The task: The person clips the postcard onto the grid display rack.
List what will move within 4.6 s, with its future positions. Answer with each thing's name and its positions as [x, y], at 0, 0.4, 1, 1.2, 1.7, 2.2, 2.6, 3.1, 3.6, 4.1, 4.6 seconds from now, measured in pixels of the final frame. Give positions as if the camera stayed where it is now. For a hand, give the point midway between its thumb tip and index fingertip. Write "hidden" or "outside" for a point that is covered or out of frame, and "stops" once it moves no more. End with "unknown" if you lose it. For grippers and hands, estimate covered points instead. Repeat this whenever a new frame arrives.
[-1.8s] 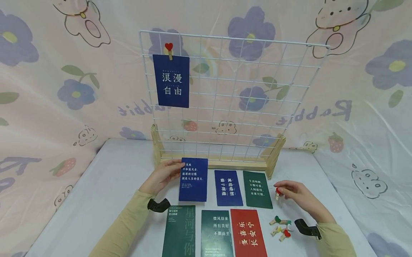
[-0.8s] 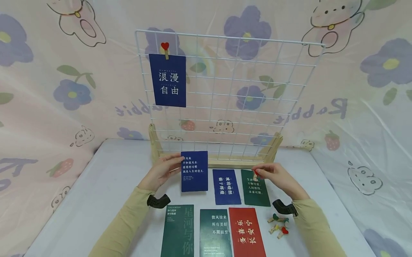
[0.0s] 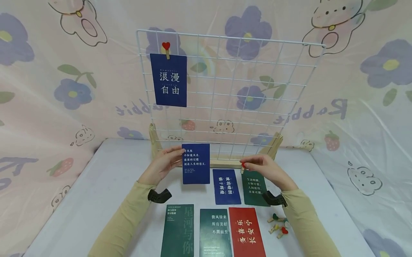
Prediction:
blue postcard with four lines of small text: [196, 164] [197, 160] [198, 154] [198, 152] [204, 142] [205, 132] [207, 123] [206, 112] [206, 103] [205, 96] [205, 93]
wooden clip with red heart: [243, 167] [240, 164] [236, 154] [235, 150] [233, 136] [232, 126] [231, 116] [230, 105] [227, 94] [226, 83] [224, 73]
left hand: [185, 150] [186, 146] [186, 141] [187, 138] [191, 127] [192, 117] [193, 107] [193, 95] [192, 85] [191, 78] [191, 74]
right hand: [245, 164] [243, 162] [239, 151] [238, 147] [235, 134] [234, 122] [233, 112] [232, 101] [231, 88] [229, 77] [228, 66]

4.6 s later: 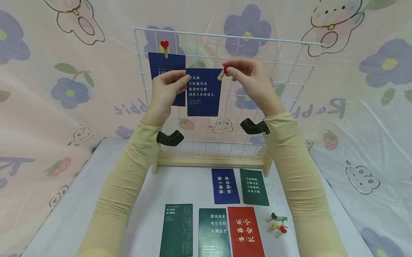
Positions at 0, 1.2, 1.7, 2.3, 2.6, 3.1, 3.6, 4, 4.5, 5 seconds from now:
blue postcard with four lines of small text: [203, 92] [205, 83] stops
wooden clip with red heart: [223, 73] [213, 54] [211, 52] [208, 51] stops
left hand: [190, 73] [192, 62] [191, 59] [192, 59] [192, 59] [193, 60] [191, 63] [188, 72] [196, 100] [204, 137]
right hand: [227, 66] [217, 47] [214, 44] [212, 43] [210, 43] [208, 45] [219, 47] [228, 72] [235, 94] [244, 112]

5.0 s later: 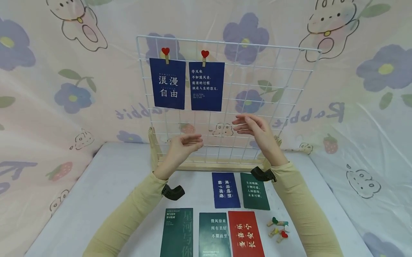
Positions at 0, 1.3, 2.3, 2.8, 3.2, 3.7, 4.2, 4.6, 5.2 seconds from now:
left hand: [204, 140] [211, 176] [213, 178] [212, 176] [213, 175] [213, 175] stops
right hand: [243, 116] [271, 165] [277, 190] [281, 201] [281, 204] stops

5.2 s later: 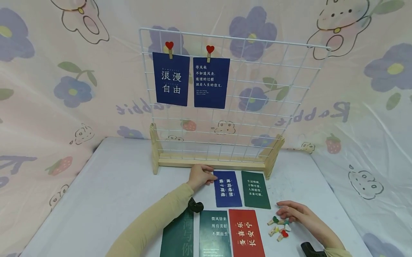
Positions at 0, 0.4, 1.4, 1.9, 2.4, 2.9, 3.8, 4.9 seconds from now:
blue postcard with sideways text: [227, 188] [228, 190] [227, 185] [227, 184] [224, 181] [224, 179] [219, 179] [215, 177]
wooden clip with green heart: [273, 221] [273, 221] [273, 221] [273, 220] [273, 220] [272, 220] [274, 210] [274, 201]
left hand: [217, 175] [216, 177] [216, 173] [217, 171] [214, 167] [214, 166] [208, 166] [205, 165]
right hand: [284, 207] [284, 207] [280, 214] [278, 217] [277, 220] [278, 220] [279, 209] [275, 195]

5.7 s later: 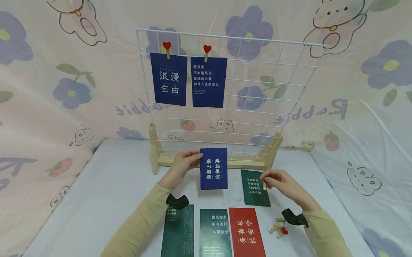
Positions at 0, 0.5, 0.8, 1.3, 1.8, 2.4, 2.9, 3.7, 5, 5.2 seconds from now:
blue postcard with sideways text: [214, 168] [215, 161] [217, 156] [222, 148] [228, 138] [233, 124] [239, 114] [246, 94] [244, 85] [244, 85]
wooden clip with green heart: [265, 183] [261, 166] [256, 159] [251, 149] [250, 137] [250, 127] [253, 113] [263, 80] [251, 56] [250, 56]
left hand: [203, 155] [204, 146] [205, 142] [211, 134] [217, 124] [222, 109] [227, 97] [235, 75] [234, 66] [234, 65]
right hand: [265, 179] [262, 163] [258, 157] [255, 146] [254, 133] [256, 123] [260, 109] [271, 74] [257, 48] [257, 48]

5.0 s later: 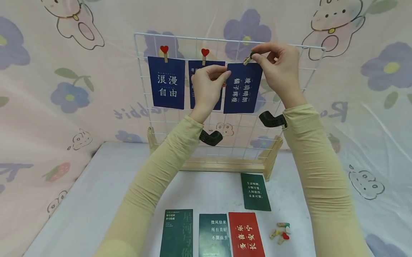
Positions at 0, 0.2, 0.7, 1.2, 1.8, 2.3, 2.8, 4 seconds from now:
left hand: [232, 69] [232, 68] [232, 68] [230, 69] [227, 79] [233, 139] [234, 178] [237, 183]
right hand: [255, 50] [255, 51] [251, 52] [249, 52] [259, 59] [268, 110] [276, 153] [284, 191]

